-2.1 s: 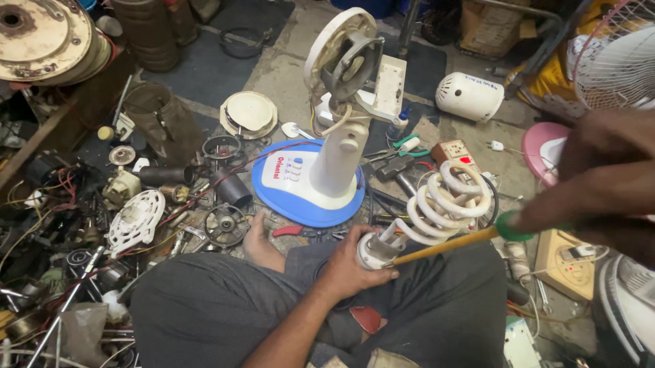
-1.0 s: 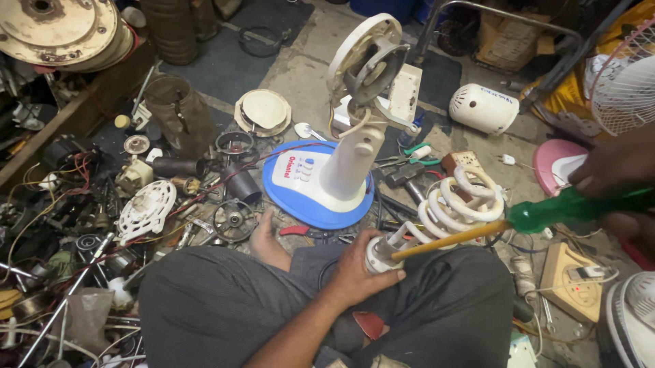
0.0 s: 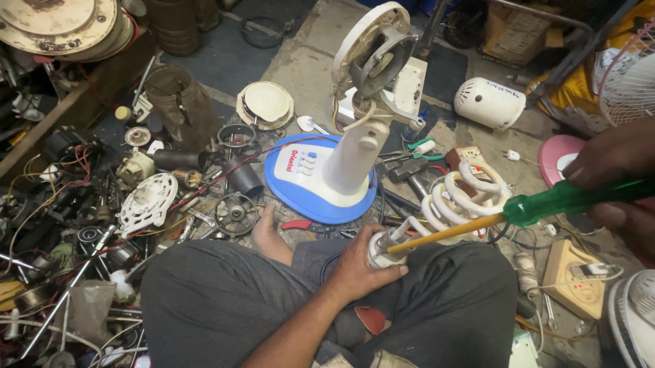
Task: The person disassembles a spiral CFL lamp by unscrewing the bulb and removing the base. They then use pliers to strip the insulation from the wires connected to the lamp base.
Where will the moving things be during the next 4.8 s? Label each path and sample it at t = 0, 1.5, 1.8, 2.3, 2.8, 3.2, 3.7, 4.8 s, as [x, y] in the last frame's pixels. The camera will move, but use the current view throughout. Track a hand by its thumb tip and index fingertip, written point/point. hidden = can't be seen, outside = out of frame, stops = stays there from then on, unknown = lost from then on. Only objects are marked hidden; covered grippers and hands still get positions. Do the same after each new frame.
white spiral coil lamp with round base: [443, 211] [442, 211] [442, 210] [435, 211] [428, 214] [439, 216] [441, 224] [435, 221]
green-handled screwdriver with yellow shaft: [512, 214] [513, 216] [516, 215] [501, 203] [476, 182] [485, 193] [471, 182] [485, 214]
right hand: [584, 202]/[578, 178] [587, 212]/[576, 197] [593, 215]/[585, 201] outside/[578, 154] outside/[537, 110] [623, 62]/[549, 142] [527, 94]/[514, 116] [535, 189]/[495, 177]

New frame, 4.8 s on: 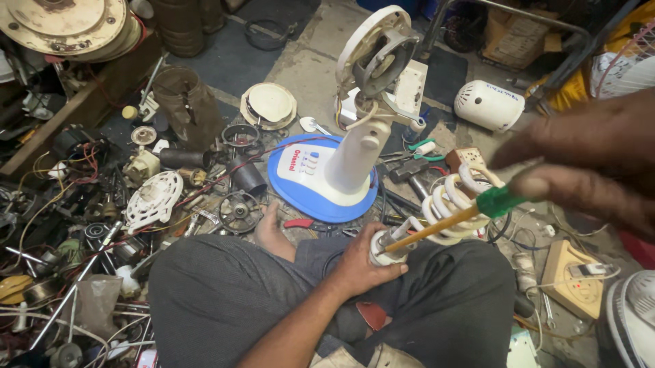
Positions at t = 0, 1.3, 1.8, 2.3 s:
green-handled screwdriver with yellow shaft: [484, 206] [467, 202] [481, 199] [474, 205]
right hand: [531, 182]/[494, 171] [518, 185]/[481, 173] [512, 195]/[495, 154] [514, 191]/[490, 175]

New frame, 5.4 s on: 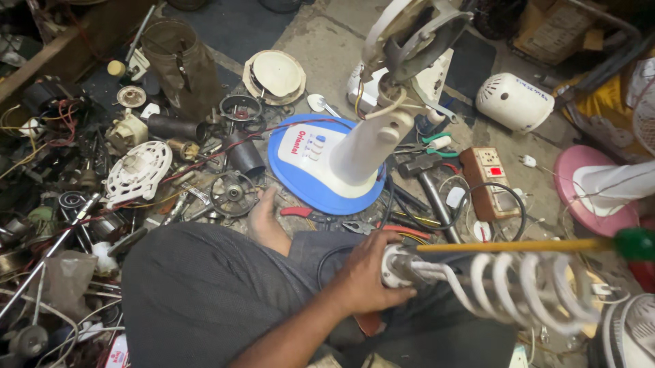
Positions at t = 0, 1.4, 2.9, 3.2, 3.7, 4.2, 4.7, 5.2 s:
white spiral coil lamp with round base: [491, 284] [441, 212] [444, 216] [448, 214] [440, 216] [439, 214] [427, 217] [415, 214]
green-handled screwdriver with yellow shaft: [583, 245] [516, 120] [521, 129] [530, 124] [522, 121] [528, 125] [523, 127] [541, 125]
left hand: [412, 292]/[397, 239] [405, 274]/[397, 229] [407, 275]/[400, 230] [407, 272]/[399, 228] [406, 275]/[398, 230] [408, 270]/[400, 227] [399, 275]/[395, 226] [396, 275]/[403, 226]
right hand: [634, 199]/[637, 224] outside/[578, 66] [629, 2]/[571, 59] outside/[573, 53] outside/[591, 50] outside/[574, 37] outside/[586, 23] outside/[577, 16]

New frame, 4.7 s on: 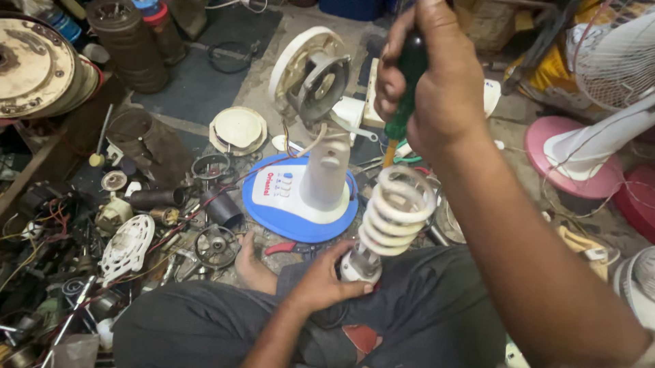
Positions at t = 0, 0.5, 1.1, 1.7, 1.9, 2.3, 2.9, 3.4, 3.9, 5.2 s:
white spiral coil lamp with round base: [387, 227] [374, 227] [376, 223] [381, 219] [378, 224] [379, 224] [381, 224] [382, 223] [375, 225] [340, 228]
green-handled screwdriver with yellow shaft: [394, 138] [395, 136] [387, 132] [387, 124] [383, 131] [381, 134] [373, 136] [370, 135] [414, 97] [397, 184]
left hand: [370, 290]/[362, 243] [366, 292]/[368, 241] [366, 287]/[363, 239] [369, 287]/[367, 243] [368, 291]/[363, 241] [368, 290]/[365, 244] [368, 290]/[364, 245] [369, 291]/[365, 246] [362, 288]/[364, 238] [368, 304]/[365, 261]
right hand: outside/[405, 44] [426, 2]/[383, 46] [419, 25]/[373, 54] outside/[380, 27] [425, 3]/[397, 29] [424, 9]/[402, 33] [403, 4]/[374, 30] [409, 17]/[370, 44] outside/[379, 33] [481, 31]/[415, 100]

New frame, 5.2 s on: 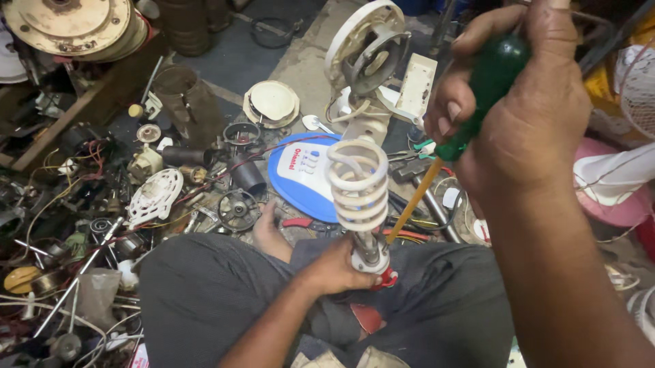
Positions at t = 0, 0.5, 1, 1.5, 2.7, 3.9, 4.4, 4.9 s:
white spiral coil lamp with round base: [361, 206] [366, 208] [378, 207] [391, 215] [400, 206] [408, 211] stops
green-handled screwdriver with yellow shaft: [446, 153] [447, 155] [445, 179] [461, 148] [475, 174] [488, 190] [487, 187] [459, 184]
left hand: [378, 282]/[380, 242] [378, 286]/[382, 245] [379, 282]/[379, 231] [379, 287]/[383, 230] [380, 286]/[383, 228] [382, 288]/[388, 238] [387, 282]/[385, 234] [389, 280]/[389, 227]
right hand: [567, 6]/[482, 72] [565, 12]/[487, 79] [565, 13]/[478, 112] [579, 6]/[495, 66] [615, 63]/[526, 129] [601, 77]/[550, 153] [608, 100]/[550, 148] [557, 89]/[499, 132]

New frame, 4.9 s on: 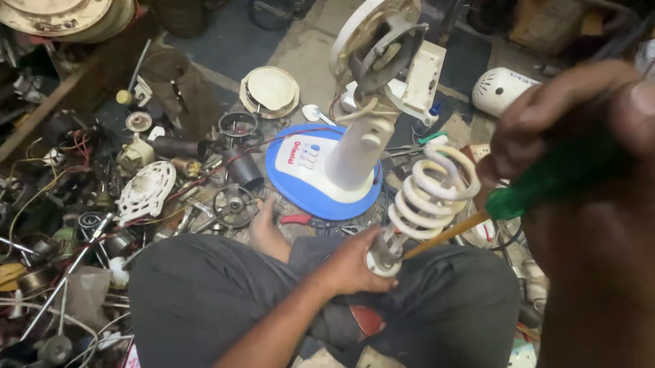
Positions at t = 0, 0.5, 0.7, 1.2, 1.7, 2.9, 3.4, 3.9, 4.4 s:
green-handled screwdriver with yellow shaft: [497, 208] [511, 213] [506, 212] [514, 211] [527, 185] [523, 191] [514, 184] [512, 199] [526, 200]
right hand: [648, 102]/[551, 146] outside/[573, 181] outside/[569, 188] outside/[584, 159] outside/[614, 121] [542, 148]/[523, 143] outside/[608, 120] outside/[580, 142] outside/[599, 155]

